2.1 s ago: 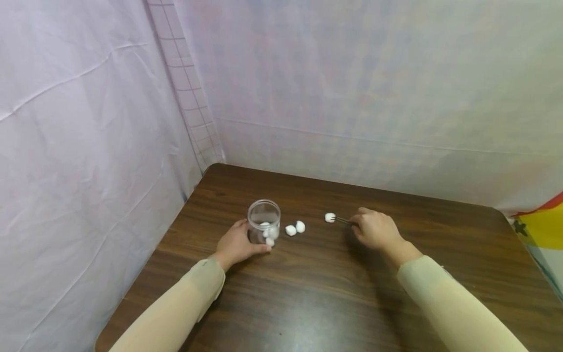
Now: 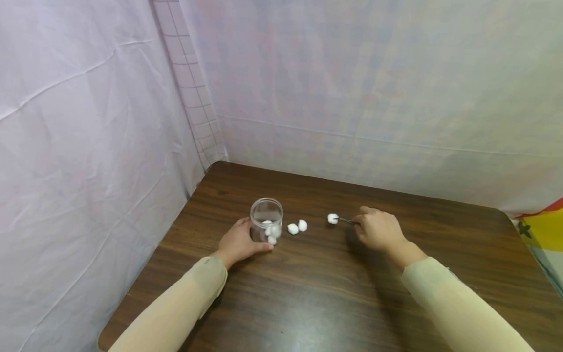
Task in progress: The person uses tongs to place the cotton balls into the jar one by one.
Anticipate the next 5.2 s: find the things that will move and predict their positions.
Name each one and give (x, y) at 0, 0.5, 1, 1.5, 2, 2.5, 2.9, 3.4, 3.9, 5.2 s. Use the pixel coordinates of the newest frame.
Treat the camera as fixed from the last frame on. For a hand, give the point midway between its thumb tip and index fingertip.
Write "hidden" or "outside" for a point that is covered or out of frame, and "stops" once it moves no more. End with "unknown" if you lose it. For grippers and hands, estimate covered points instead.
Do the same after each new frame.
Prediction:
metal tweezers: (347, 220) (333, 215) (311, 204) (290, 206) (288, 210) (297, 209) (322, 219) (321, 225) (317, 225) (323, 225)
white cotton ball: (333, 218) (318, 214) (295, 202) (274, 207) (272, 221) stops
right hand: (360, 222) (349, 217) (327, 205) (308, 207) (305, 211) (316, 210) (335, 220) (334, 225) (330, 227) (337, 226)

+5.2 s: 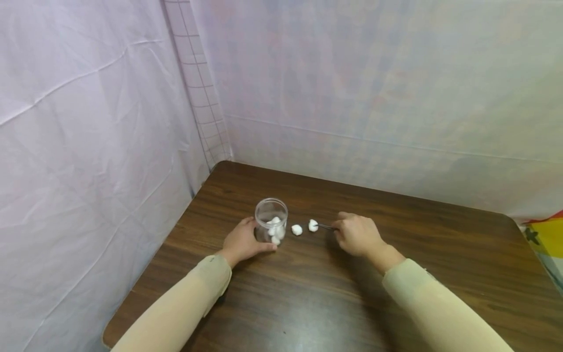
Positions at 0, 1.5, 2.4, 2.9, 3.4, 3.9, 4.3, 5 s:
metal tweezers: (327, 226) (304, 204) (289, 213) (290, 214) (294, 212) (318, 219) (313, 227) (310, 231)
white cotton ball: (313, 226) (288, 203) (274, 213) (276, 217) (266, 239) stops
right hand: (341, 227) (322, 206) (307, 215) (308, 216) (311, 213) (330, 220) (329, 228) (325, 232)

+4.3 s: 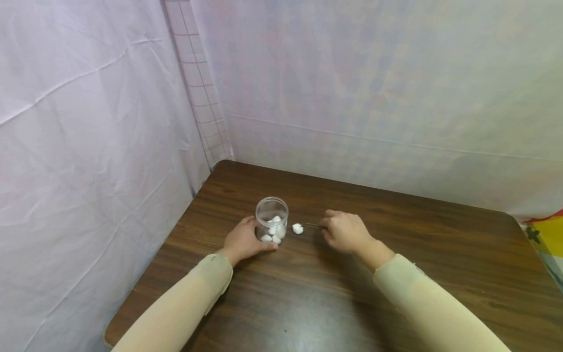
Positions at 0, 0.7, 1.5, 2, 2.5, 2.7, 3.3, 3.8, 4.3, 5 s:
metal tweezers: (313, 226) (311, 230) (310, 230) (311, 231) (314, 229) (317, 229) (319, 231) (318, 234) (322, 230) (323, 212)
white cotton ball: (297, 229) (297, 229) (297, 229) (297, 230) (300, 229) (303, 229) (305, 232) (304, 234) (307, 230) (307, 212)
right hand: (330, 227) (325, 231) (325, 231) (326, 232) (330, 230) (333, 229) (334, 233) (333, 236) (336, 231) (339, 214)

